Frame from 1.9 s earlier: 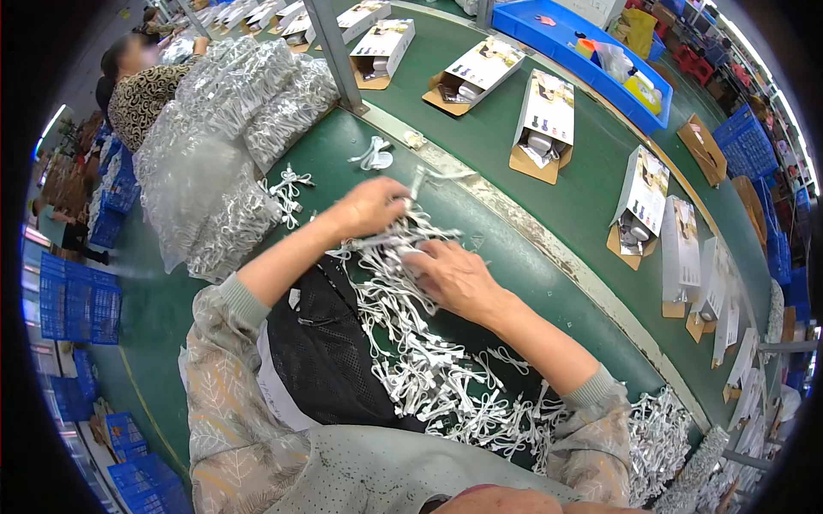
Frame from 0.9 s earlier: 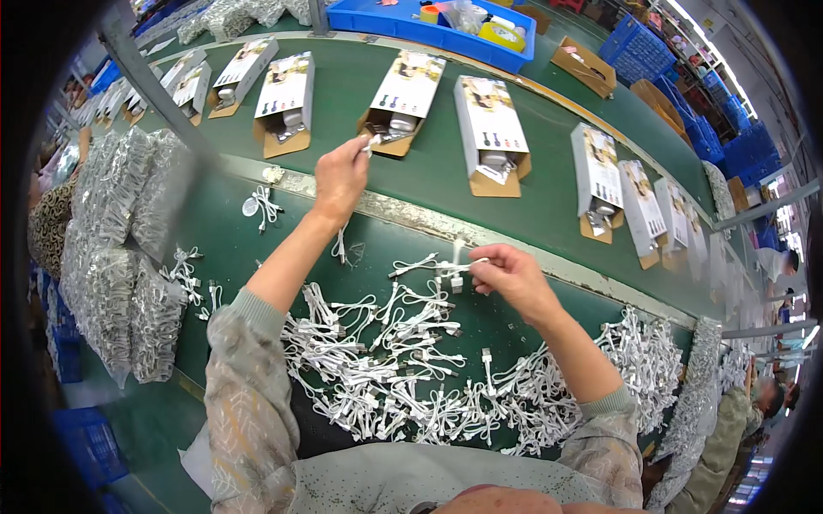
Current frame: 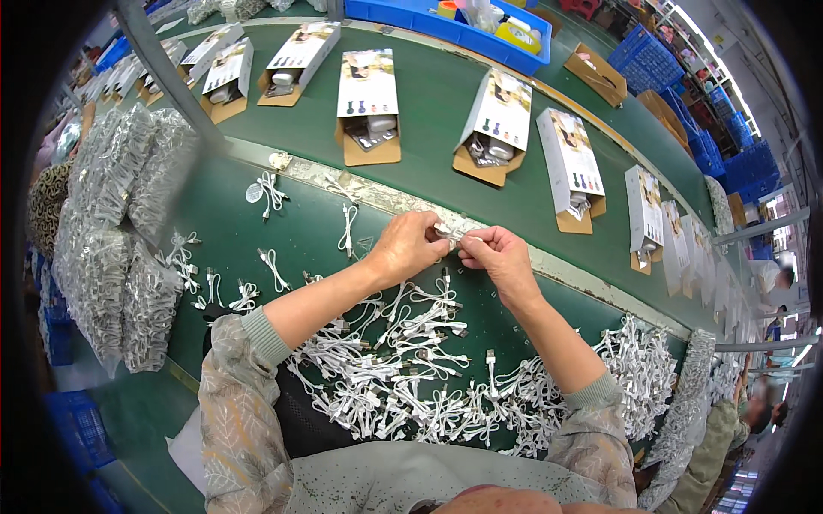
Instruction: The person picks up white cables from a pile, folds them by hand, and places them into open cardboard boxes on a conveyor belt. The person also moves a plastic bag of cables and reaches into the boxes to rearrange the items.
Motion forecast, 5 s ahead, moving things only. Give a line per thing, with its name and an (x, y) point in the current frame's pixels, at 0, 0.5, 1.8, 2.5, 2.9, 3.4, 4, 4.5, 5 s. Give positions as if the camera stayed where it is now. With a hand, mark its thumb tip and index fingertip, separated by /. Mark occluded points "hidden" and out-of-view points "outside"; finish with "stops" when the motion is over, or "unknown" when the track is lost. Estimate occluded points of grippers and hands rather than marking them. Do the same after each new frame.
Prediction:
folded white cable: (460, 234) (427, 170) (402, 119) (402, 119) (402, 119) hidden hidden hidden hidden
folded white cable: (445, 230) (359, 158) (385, 217) hidden hidden hidden hidden hidden hidden
folded white cable: (347, 229) (347, 229) (327, 175) (252, 137) (279, 90) (231, 101) (231, 101) hidden hidden
folded white cable: (490, 282) (490, 282) (490, 282) (490, 282) (273, 247) (279, 243) (272, 133) (315, 119) hidden
folded white cable: (267, 195) (267, 195) (267, 195) (267, 195) (267, 195) (267, 195) (258, 234) (266, 222) (245, 218)
folded white cable: (276, 194) (276, 194) (276, 194) (276, 194) (276, 194) (276, 194) (269, 225) (282, 219) (291, 235)
left hand: (448, 245)/(433, 237) (348, 169)/(350, 173) (305, 193)/(308, 179) (256, 152)/(255, 155) (290, 101)/(289, 103) (238, 164)/(218, 163) (227, 225)/(234, 205) (234, 212)/(245, 199) (220, 216)/(225, 212)
right hand: (466, 239)/(466, 240) (450, 187)/(457, 187) (392, 219)/(395, 216) (312, 190)/(309, 169) (322, 270)/(308, 248) (323, 256)/(323, 247) (288, 142)/(293, 139) (305, 136)/(311, 160) (268, 229)/(273, 220)

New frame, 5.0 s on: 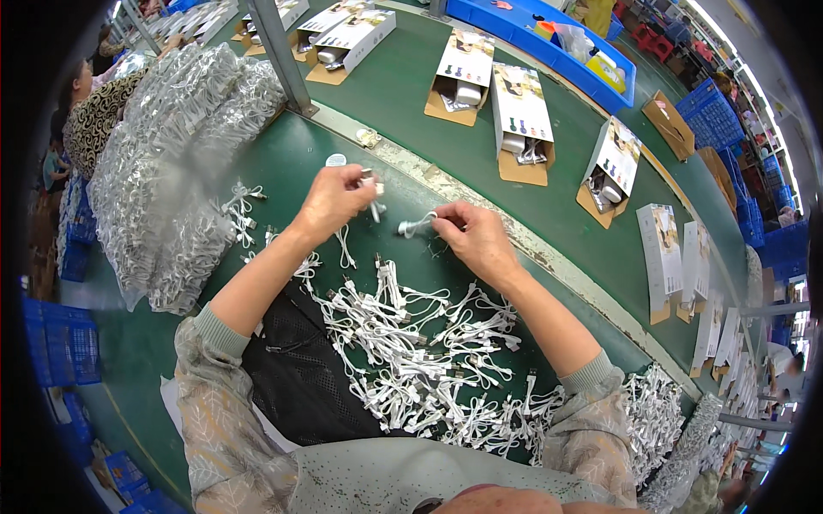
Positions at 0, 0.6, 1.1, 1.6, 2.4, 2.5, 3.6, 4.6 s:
folded white cable: (373, 195) (352, 104) hidden hidden hidden hidden hidden hidden
folded white cable: (417, 225) (492, 119) hidden hidden hidden hidden hidden hidden
folded white cable: hidden hidden hidden hidden (414, 239) (426, 231) (539, 237) (529, 219)
folded white cable: hidden hidden hidden hidden (455, 330) (459, 328) (576, 242) hidden
left hand: (377, 191)/(376, 187) (344, 108)/(345, 101) (390, 121)/(394, 97) (267, 235)/(246, 222) (408, 249)/(399, 256) (417, 241)/(407, 247) (527, 238)/(527, 226) (517, 212)/(511, 205)
right hand: (440, 223)/(440, 214) (495, 132)/(495, 131) (509, 172)/(507, 152) (336, 339)/(316, 320) (488, 322)/(485, 302) (490, 327)/(485, 308) (593, 232)/(589, 228) (570, 246)/(569, 242)

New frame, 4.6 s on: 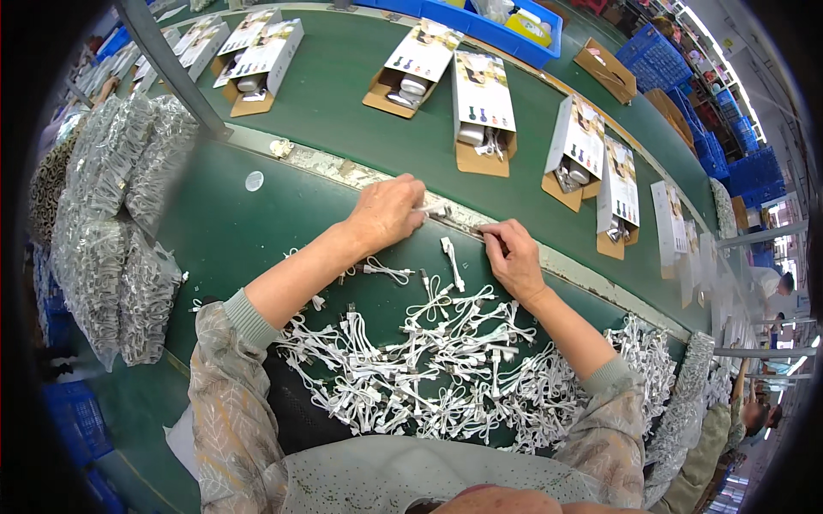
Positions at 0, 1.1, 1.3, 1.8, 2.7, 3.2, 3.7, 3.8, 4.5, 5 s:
folded white cable: (451, 263) (381, 169) (349, 121) (392, 129) hidden hidden hidden hidden hidden hidden
folded white cable: hidden (337, 252) (337, 252) (339, 258) (402, 128) hidden hidden hidden hidden hidden
folded white cable: (387, 270) (387, 270) (387, 270) (387, 270) (316, 261) (348, 109) hidden hidden hidden hidden
folded white cable: hidden hidden hidden hidden hidden (319, 279) (302, 261) (296, 251) (289, 106) hidden
folded white cable: hidden hidden hidden hidden hidden hidden (360, 233) (369, 181) hidden hidden
folded white cable: hidden hidden hidden hidden hidden (350, 263) (350, 263) (350, 263) (350, 263) (306, 248)
folded white cable: hidden hidden hidden hidden hidden hidden hidden hidden (424, 297) (384, 274)
left hand: (418, 209)/(409, 203) (364, 181)/(355, 184) (346, 133)/(337, 138) (327, 241)/(349, 232) (305, 260)/(303, 262) (346, 113)/(344, 109) (269, 268)/(273, 255) (268, 259)/(268, 253) (288, 119)/(285, 116) (295, 237)/(300, 229)
right hand: (490, 233)/(486, 229) (480, 229)/(476, 226) (480, 235)/(477, 230) (484, 229)/(481, 225) (401, 139)/(397, 145) (404, 231)/(410, 225) (384, 248)/(390, 250) (382, 206)/(382, 214) (370, 90)/(365, 106) (378, 267)/(378, 254)

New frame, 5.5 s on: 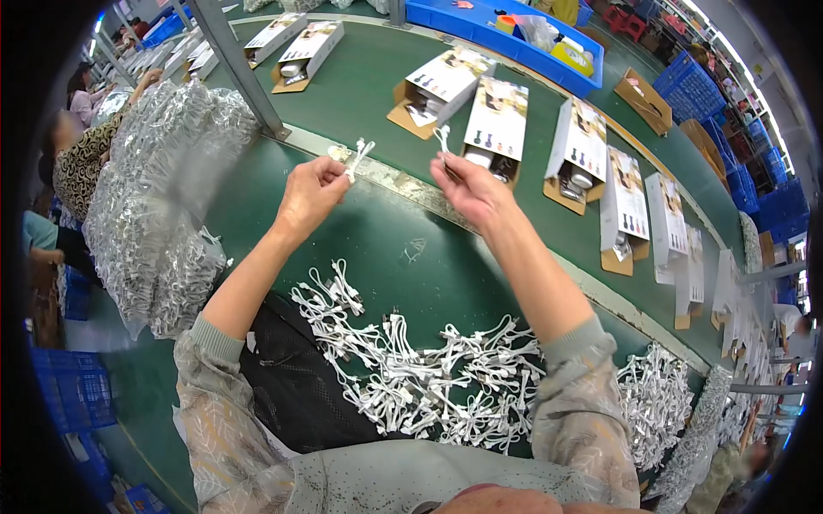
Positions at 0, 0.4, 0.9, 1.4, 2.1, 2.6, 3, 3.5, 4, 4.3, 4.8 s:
clear plastic bag of white cables: (129, 251) (129, 251) (129, 251) (109, 297) (181, 374) (459, 335) (455, 326) (475, 475) (430, 364) (410, 329) (368, 279)
folded white cable: (360, 157) (331, 155) (328, 98) hidden hidden hidden hidden hidden hidden hidden hidden
left hand: (350, 180)/(346, 182) (329, 173)/(327, 176) (337, 104)/(332, 103) (140, 263)/(116, 257) (164, 191)/(180, 181) (468, 360)/(457, 358) (497, 341)/(487, 338) (403, 374)/(390, 376) (418, 276)/(414, 272) (386, 333)/(394, 267) (373, 251)/(374, 230)
right hand: (447, 156)/(443, 159) (456, 109)/(455, 109) (405, 198)/(408, 216) (455, 308)/(457, 319) (395, 400)/(383, 377) (519, 383)/(521, 375) (517, 314)/(499, 300) (483, 377)/(485, 377) (474, 416)/(491, 344) (462, 347)/(494, 310) (439, 294)/(473, 273)

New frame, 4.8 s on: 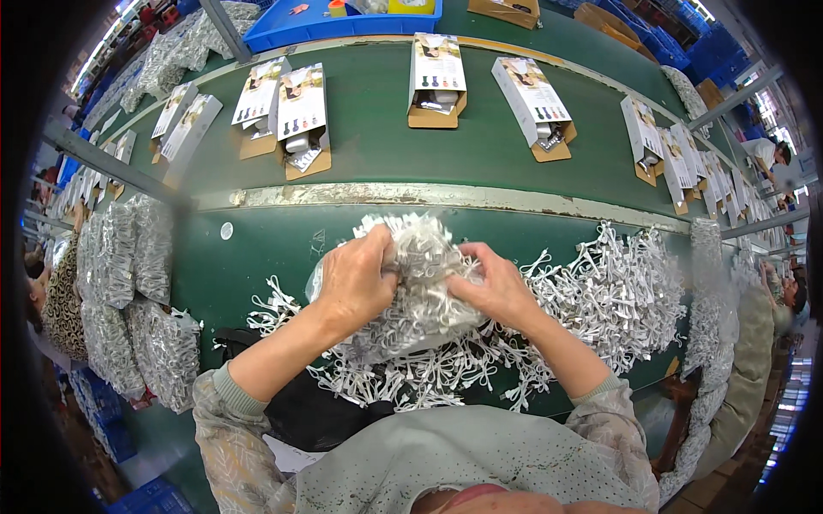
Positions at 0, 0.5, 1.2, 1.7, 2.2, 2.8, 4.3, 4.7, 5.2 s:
clear plastic bag of white cables: (405, 298) (363, 341) (339, 317) stops
folded white cable: hidden (402, 178) (402, 178) (476, 188) (442, 173) hidden hidden hidden hidden
folded white cable: hidden hidden hidden hidden hidden (426, 251) (551, 161) hidden hidden
folded white cable: hidden hidden hidden hidden hidden (394, 225) (440, 163) (589, 172) (589, 172)
folded white cable: hidden hidden hidden hidden hidden hidden (510, 173) (510, 173) (474, 152)
left hand: (388, 273)/(381, 256) (324, 342)/(320, 325) (419, 189)/(413, 188) (462, 198)/(457, 196) (446, 179)/(442, 187) (446, 175)/(450, 172) (426, 171)/(420, 176) (452, 195)/(472, 184) (410, 238)/(409, 231)
right hand: (454, 279)/(470, 248) (433, 331)/(436, 310) (518, 153)/(521, 158) (519, 142)/(520, 143) (425, 241)/(433, 216) (449, 248)/(453, 243) (554, 141)/(551, 145) (556, 185)/(547, 171) (497, 152)/(507, 156)

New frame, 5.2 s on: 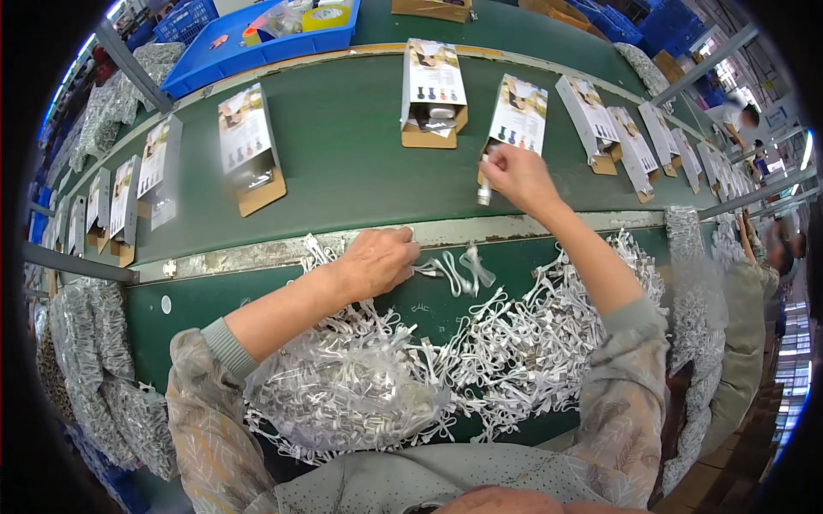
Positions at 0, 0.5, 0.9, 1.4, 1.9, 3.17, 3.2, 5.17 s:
clear plastic bag of white cables: (345, 392) (345, 392) (345, 392) (345, 392) (345, 392) (374, 390) (367, 394) (258, 388)
folded white cable: (485, 182) (479, 128) hidden hidden hidden hidden hidden hidden
folded white cable: (426, 269) (351, 186) (371, 156) hidden hidden hidden hidden hidden
folded white cable: hidden (480, 208) (480, 208) (473, 208) (293, 213) hidden hidden hidden
folded white cable: hidden (519, 233) (498, 203) (529, 197) (387, 175) hidden hidden hidden
folded white cable: hidden hidden hidden hidden hidden (396, 233) (396, 232) (328, 194)
left hand: (406, 270)/(403, 263) (353, 200)/(348, 209) (390, 173)/(378, 161) (454, 214)/(454, 213) (293, 233)/(290, 236) (306, 361)/(307, 348) (301, 364)/(303, 350) (287, 260)/(288, 253)
right hand: (486, 167)/(496, 169) (494, 135)/(496, 128) (510, 226)/(515, 212) (542, 202)/(543, 195) (394, 180)/(400, 182) (402, 243)/(406, 234) (403, 239)/(408, 230) (340, 209)/(346, 208)

